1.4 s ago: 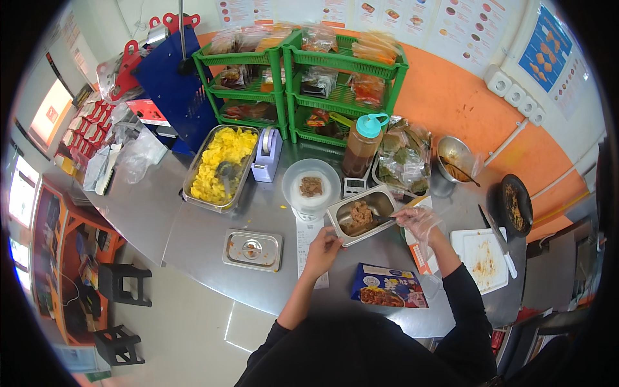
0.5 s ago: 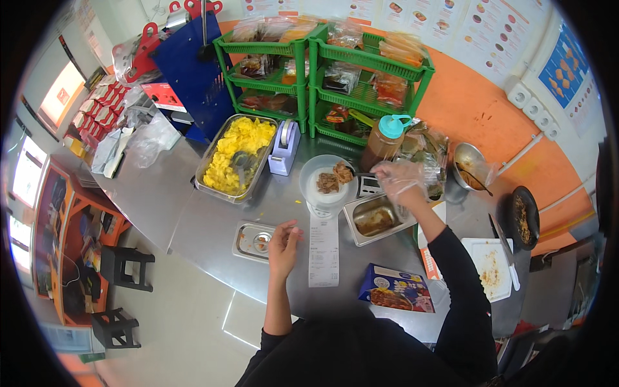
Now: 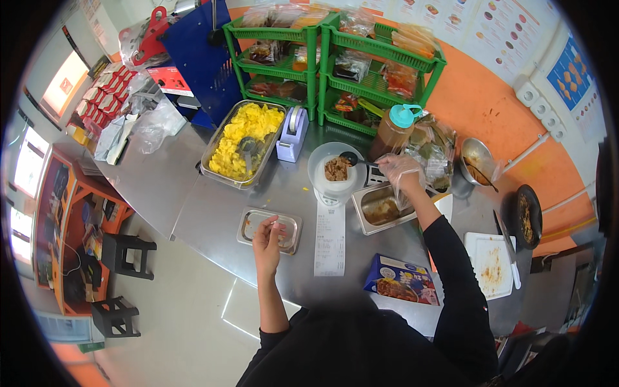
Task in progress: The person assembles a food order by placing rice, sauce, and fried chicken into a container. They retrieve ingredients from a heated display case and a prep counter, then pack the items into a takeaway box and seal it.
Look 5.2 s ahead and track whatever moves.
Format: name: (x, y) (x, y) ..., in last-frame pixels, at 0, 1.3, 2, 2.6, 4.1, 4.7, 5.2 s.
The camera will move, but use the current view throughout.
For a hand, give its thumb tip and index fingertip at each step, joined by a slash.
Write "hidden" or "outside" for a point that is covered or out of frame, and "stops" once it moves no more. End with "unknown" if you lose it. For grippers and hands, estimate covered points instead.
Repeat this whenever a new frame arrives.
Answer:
black long-handled spoon: (360, 161) (404, 189) (391, 210) (403, 200) stops
small clear plastic tub of meat: (337, 170) (337, 170) (337, 170) (336, 171) (397, 301) (413, 296) (400, 264)
small clear plastic lid: (442, 285) (442, 285) (442, 285) (442, 285) (389, 292) (405, 298) (393, 272)
left hand: (277, 224)/(278, 218) (269, 227)/(272, 220) (277, 224)/(277, 217) (330, 186)/(330, 153) (391, 307)/(388, 275) (410, 305)/(411, 274) (396, 256)/(395, 252)
right hand: (382, 164)/(379, 166) (428, 197)/(426, 194) (408, 197)/(404, 191) (485, 213)/(489, 203) (397, 320)/(401, 318) (414, 287)/(423, 273) (416, 261)/(414, 258)

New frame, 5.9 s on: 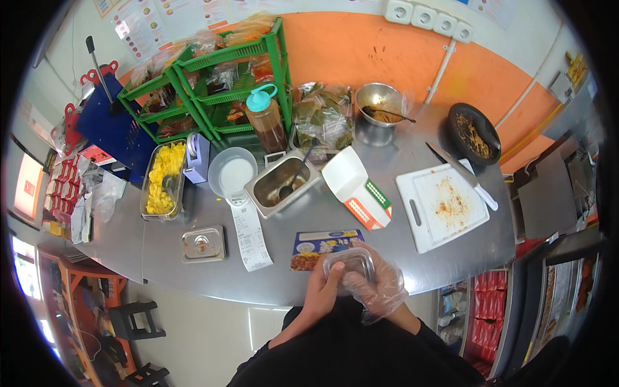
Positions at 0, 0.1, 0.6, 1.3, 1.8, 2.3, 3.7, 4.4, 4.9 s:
small clear plastic tub of meat: (349, 270) (361, 284) (365, 288) (351, 302) (347, 303) (349, 296) (343, 237) (352, 248) (349, 250)
small clear plastic lid: (349, 267) (360, 281) (364, 284) (350, 298) (346, 299) (348, 293) (343, 236) (351, 247) (348, 249)
blue takeaway box: (324, 248) (324, 248) (324, 248) (324, 248) (324, 248) (324, 248) (332, 227) (335, 235) (336, 234)
left hand: (334, 262)/(341, 259) (337, 269)/(347, 272) (344, 294)/(350, 271) (336, 319)/(336, 266) (317, 312)/(345, 257) (327, 287)/(349, 260) (342, 265)/(340, 251) (336, 256)/(334, 241) (335, 256)/(330, 234)
right hand: (350, 275)/(353, 251) (355, 290)/(360, 261) (370, 284)/(365, 263) (363, 317)/(342, 274) (361, 319)/(334, 283) (348, 305)/(346, 265) (350, 232)/(349, 222) (355, 259)/(353, 235) (349, 265)/(347, 228)

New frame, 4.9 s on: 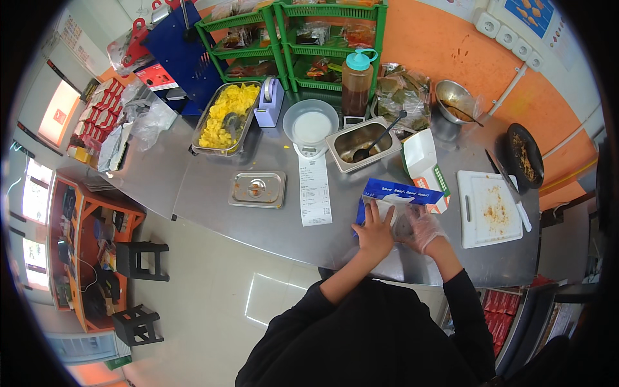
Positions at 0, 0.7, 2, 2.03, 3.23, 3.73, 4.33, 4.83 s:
blue takeaway box: (395, 209) (394, 210) (336, 187) stops
grey measuring scoop: (233, 124) (233, 124) (233, 124) (233, 124) (224, 126) (228, 139) (235, 139) (232, 132)
left hand: (389, 230)/(390, 207) (348, 209)/(340, 195) (178, 130)/(173, 123) (187, 128)/(186, 122) (234, 153)/(228, 151) (241, 157)/(227, 150) (235, 151)/(226, 148) (231, 150)/(229, 149)
right hand: (400, 242)/(407, 206) (407, 242)/(396, 215) (312, 153)/(311, 152) (308, 150)/(308, 149) (246, 139)/(244, 135) (253, 143)/(255, 142) (254, 137)/(256, 142) (255, 129)/(257, 135)

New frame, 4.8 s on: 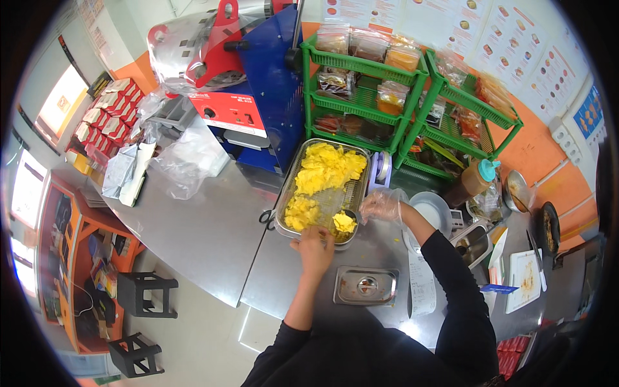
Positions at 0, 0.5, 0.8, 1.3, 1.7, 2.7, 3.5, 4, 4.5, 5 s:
blue takeaway box: (491, 294) (491, 294) (499, 304) (490, 301) (486, 301) (475, 300) stops
grey measuring scoop: (345, 222) (452, 268) (494, 313) (474, 304) (473, 303) (355, 217) (335, 201) stops
portion of scrambled egg: (343, 223) (438, 265) (483, 310) (460, 307) stops
left hand: (328, 235)/(326, 233) (404, 287)/(400, 283) (455, 307)/(446, 305) (446, 303)/(450, 284) (448, 304)/(453, 284) (329, 228)/(318, 220) (341, 276)/(340, 274) (338, 335)/(340, 336) (365, 332)/(365, 343) (352, 360)/(346, 355)
right hand: (364, 215)/(365, 222) (456, 269)/(453, 273) (491, 315)/(485, 320) (460, 317)/(460, 312) (459, 319)/(459, 313) (362, 233)/(359, 237) (494, 193)/(492, 193) (498, 183)/(498, 182) (514, 192)/(512, 194) (490, 183)/(489, 184)

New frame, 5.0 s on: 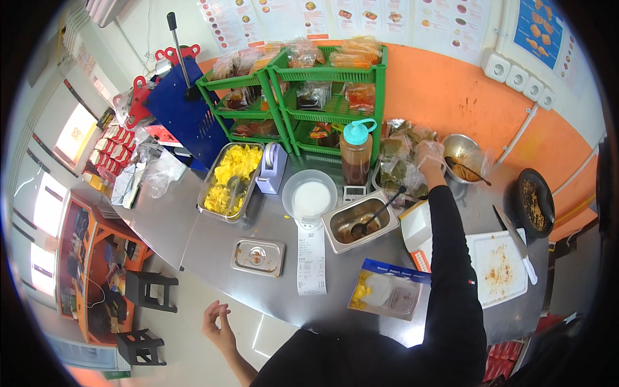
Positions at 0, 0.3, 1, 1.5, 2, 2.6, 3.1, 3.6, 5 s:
green leaf packet in clear plastic: (418, 164) (446, 180) (403, 284) (398, 287) (399, 291) (399, 291) hidden hidden hidden
left hand: (222, 309)/(218, 304) (307, 299)/(300, 284) (391, 310)/(375, 277) (367, 306)/(362, 296) (283, 262)/(280, 262) (232, 255)/(227, 251) (280, 239)/(278, 240) (383, 287)/(380, 286) unknown
right hand: (421, 153)/(422, 154) (441, 186)/(452, 184) (404, 291)/(408, 283) (393, 290)/(388, 279) (393, 280)/(400, 281) (301, 282)/(306, 281) (356, 315)/(360, 324) outside unknown

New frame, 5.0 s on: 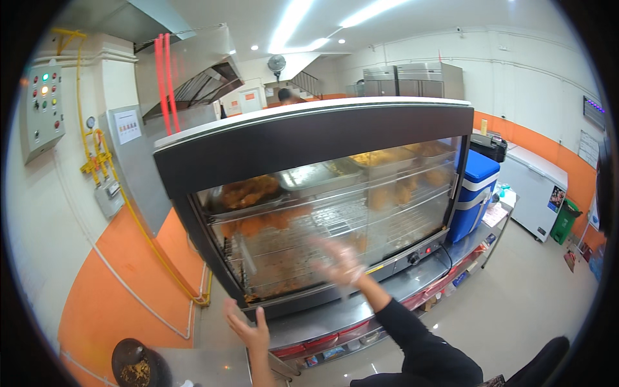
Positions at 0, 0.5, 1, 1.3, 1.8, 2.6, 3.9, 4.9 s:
sliding glass door of the food warmer: (411, 198) (409, 196) (393, 204) (345, 222) stops
steel tray of fried chicken pieces: (430, 152) (430, 152) (430, 152) (430, 152) (427, 161) (434, 159) (439, 159) (449, 156)
left hand: (258, 309)/(233, 303) (222, 263)/(196, 266) (213, 270)/(191, 274) (241, 254)/(219, 253) (396, 231)/(388, 229) (438, 166)/(440, 160) (464, 175)/(457, 161) (471, 175)/(464, 165)
right hand: (314, 263)/(313, 240) (454, 184)/(463, 177) (432, 202)/(432, 192) (443, 158)/(443, 150) (433, 156)/(431, 150) (436, 155)/(433, 149) (447, 156)/(452, 153) (464, 150)/(458, 148)

